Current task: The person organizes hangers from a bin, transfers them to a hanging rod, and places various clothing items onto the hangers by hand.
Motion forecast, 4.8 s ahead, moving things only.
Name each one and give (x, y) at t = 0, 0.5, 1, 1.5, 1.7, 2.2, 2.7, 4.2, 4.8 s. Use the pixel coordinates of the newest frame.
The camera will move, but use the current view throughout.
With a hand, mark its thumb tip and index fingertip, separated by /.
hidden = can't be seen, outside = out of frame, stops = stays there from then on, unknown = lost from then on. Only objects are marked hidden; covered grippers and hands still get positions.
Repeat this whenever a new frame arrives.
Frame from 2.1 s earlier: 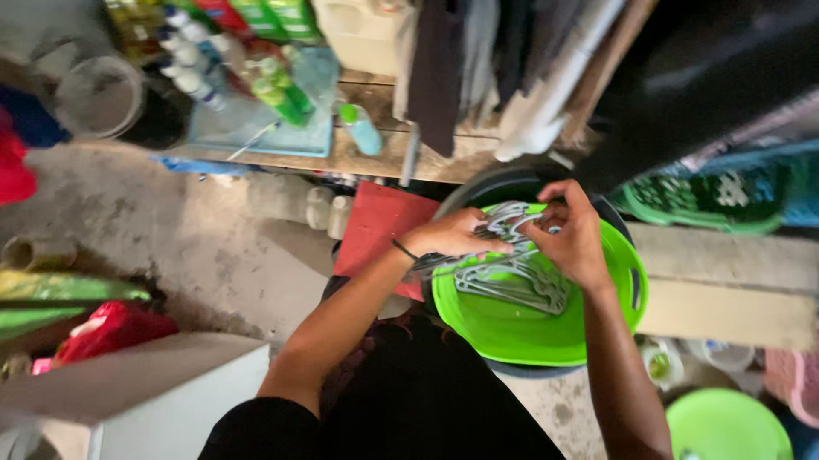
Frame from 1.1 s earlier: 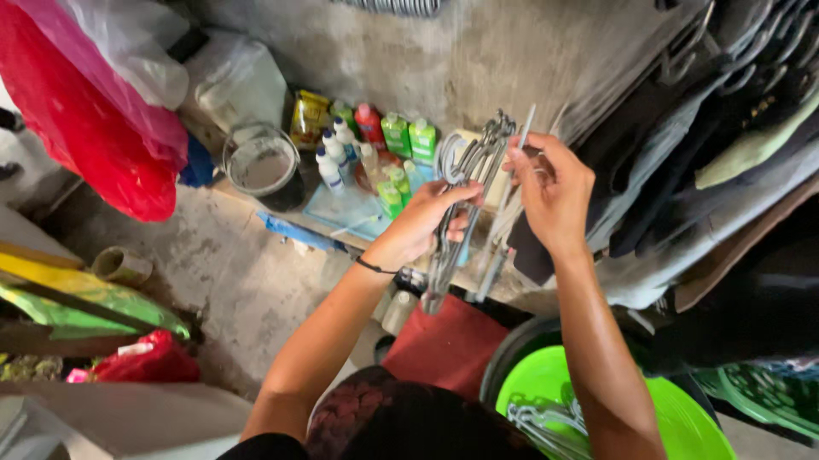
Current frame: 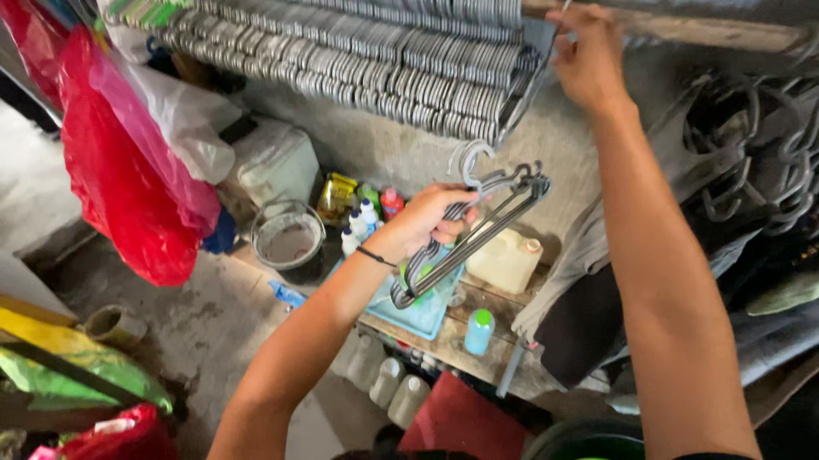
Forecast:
bunch of grey plastic hangers: (468, 227) (469, 237) (479, 245) (507, 257) (510, 257) (567, 170) (541, 75) hidden hidden
dark grey plastic hanger: hidden hidden hidden hidden hidden (464, 197) (470, 195) (567, 145) (538, 80)
left hand: (472, 197)/(487, 200) (477, 208)/(492, 211) (482, 214)/(497, 219) (517, 219)/(530, 223) (518, 216)/(534, 222) (459, 211)/(451, 214) (460, 197)/(459, 203) (542, 164)/(539, 159) (535, 133)/(521, 119)
right hand: (566, 35)/(570, 18) (536, 35)/(557, 0) (544, 82)/(552, 60) (517, 204)/(541, 163) (533, 203)/(550, 161) (576, 101)/(603, 50) outside/(564, 6) (552, 140)/(554, 136) (538, 56)/(560, 61)

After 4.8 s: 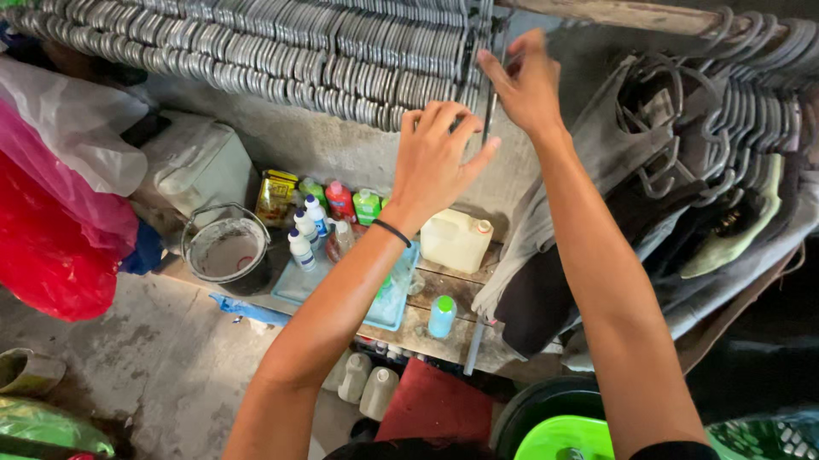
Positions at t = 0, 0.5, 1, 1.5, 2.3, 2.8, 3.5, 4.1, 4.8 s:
dark grey plastic hanger: (486, 79) (488, 52) hidden hidden hidden hidden hidden hidden hidden
second bunch of grey plastic hangers: outside outside outside outside outside outside outside (568, 448) outside
left hand: (494, 144)/(479, 129) (491, 136)/(494, 106) (473, 158)/(496, 118) (495, 166)/(500, 113) (577, 420)/(564, 410) (546, 459)/(532, 458) (534, 452)/(522, 459) (536, 450)/(526, 457) outside
right hand: (485, 54)/(507, 58) (491, 36)/(513, 15) (495, 14)/outside (506, 30)/(508, 5) (590, 457)/(581, 448) outside (542, 435)/(542, 443) (539, 418)/(538, 429) outside

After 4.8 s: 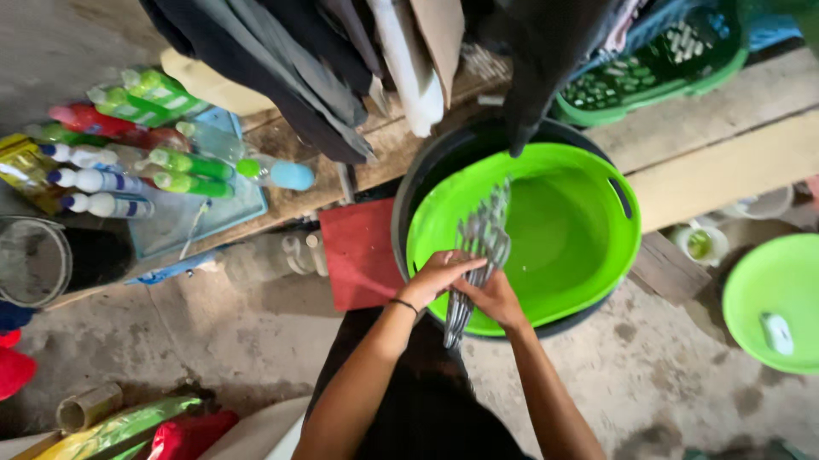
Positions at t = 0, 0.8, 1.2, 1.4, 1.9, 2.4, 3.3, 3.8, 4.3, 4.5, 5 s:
second bunch of grey plastic hangers: (477, 262) (387, 287) (328, 307) (319, 318) (306, 322) (268, 309) (180, 295) (131, 316) outside outside outside
small bunch of grey hangers: hidden hidden hidden hidden hidden hidden hidden hidden (94, 270) (51, 278) (73, 290)
left hand: (477, 264)/(470, 258) (409, 278)/(418, 266) (349, 296)/(369, 281) (338, 289)/(352, 281) (335, 291)/(346, 286) (317, 284)/(325, 274) (252, 272)/(253, 268) (214, 260)/(222, 238) (32, 247)/(64, 209) outside/(14, 225) (12, 274)/(42, 247)
right hand: (454, 279)/(453, 269) (420, 317)/(422, 294) (375, 322)/(379, 301) (373, 309)/(370, 294) (358, 310)/(355, 281) (321, 323)/(321, 310) (281, 283)/(285, 277) (233, 274)/(233, 264) outside/(10, 148) outside outside

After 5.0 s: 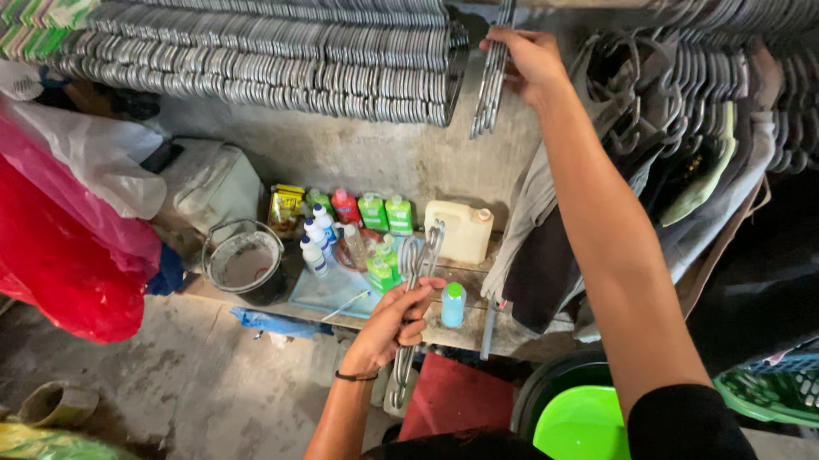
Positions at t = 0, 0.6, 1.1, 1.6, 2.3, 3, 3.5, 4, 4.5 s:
second bunch of grey plastic hangers: (493, 70) (499, 78) (486, 83) (486, 83) (486, 83) (486, 83) (486, 83) (389, 73) (371, 76)
small bunch of grey hangers: (412, 313) (415, 314) (458, 291) (550, 311) (561, 187) (533, 74) (544, 80) hidden hidden
left hand: (425, 290)/(442, 286) (430, 291)/(444, 288) (456, 263)/(476, 284) (517, 298)/(520, 282) (563, 112)/(591, 78) (457, 146)/(451, 144) (373, 140)/(367, 139) (264, 144)/(267, 145) (240, 112)/(262, 114)
right hand: (495, 32)/(490, 37) (500, 40)/(496, 55) (503, 205)/(504, 197) (562, 317)/(547, 318) (571, 169)/(561, 161) (533, 43)/(530, 47) (565, 6)/outside outside outside

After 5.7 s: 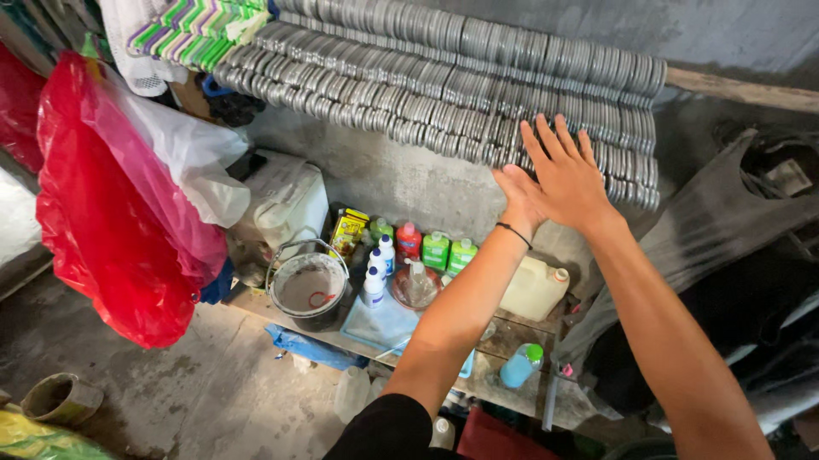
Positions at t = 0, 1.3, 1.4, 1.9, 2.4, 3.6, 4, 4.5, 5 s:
left hand: (489, 165)/(539, 138) (476, 225)/(477, 221) (455, 201)/(451, 183) (443, 173)/(452, 137) (439, 160)/(452, 134) (530, 198)/(538, 167) (578, 382)/(581, 378) (598, 428)/(598, 422) (657, 458)/(652, 450)
right hand: (509, 174)/(526, 124) (641, 249)/(626, 247) (608, 258)/(593, 258) (461, 190)/(460, 142) (461, 169)/(461, 138) (546, 323)/(543, 313) (555, 403)/(573, 409) (598, 450)/outside outside

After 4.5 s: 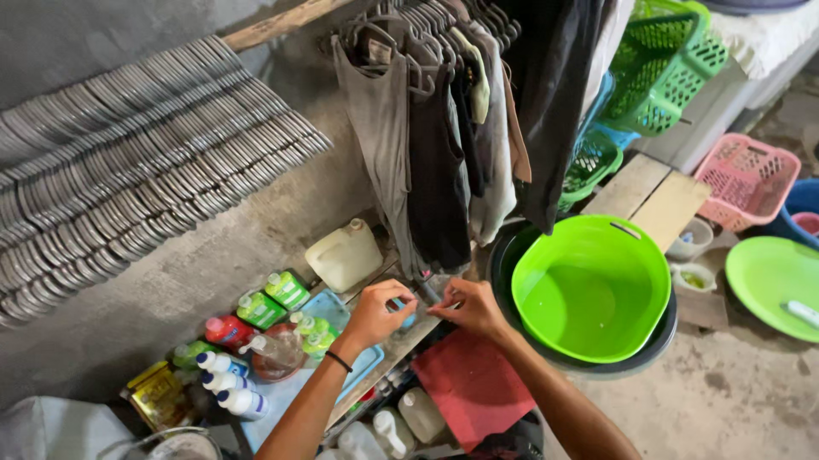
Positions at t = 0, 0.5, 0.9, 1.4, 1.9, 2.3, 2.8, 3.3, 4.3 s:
grey tank top on a hanger: (377, 141) (377, 141) (377, 141) (377, 141) (377, 141) (381, 155) (378, 178) (389, 177) (389, 177)
dark sleeveless top on a hanger: (438, 179) (438, 179) (438, 179) (438, 179) (438, 179) (438, 179) (438, 179) (416, 152) (410, 155)
grey garment on a hanger: (463, 141) (463, 141) (463, 141) (447, 155) (457, 147) (453, 129) (452, 127) (452, 132) (432, 143)
left hand: (414, 302)/(412, 299) (446, 275)/(443, 273) (463, 258)/(460, 257) (468, 250)/(466, 251) (406, 145)/(400, 140) (377, 72)/(347, 69) (342, 93)/(329, 87) (365, 88)/(348, 69) (389, 78)/(386, 77)
right hand: (432, 309)/(451, 299) (464, 64)/(470, 66) (405, 70)/(413, 47) (391, 77)/(385, 59) (378, 74)/(380, 55) (398, 27)/(397, 16) (399, 38)/(400, 22) (367, 65)/(366, 62) (384, 72)/(388, 60)

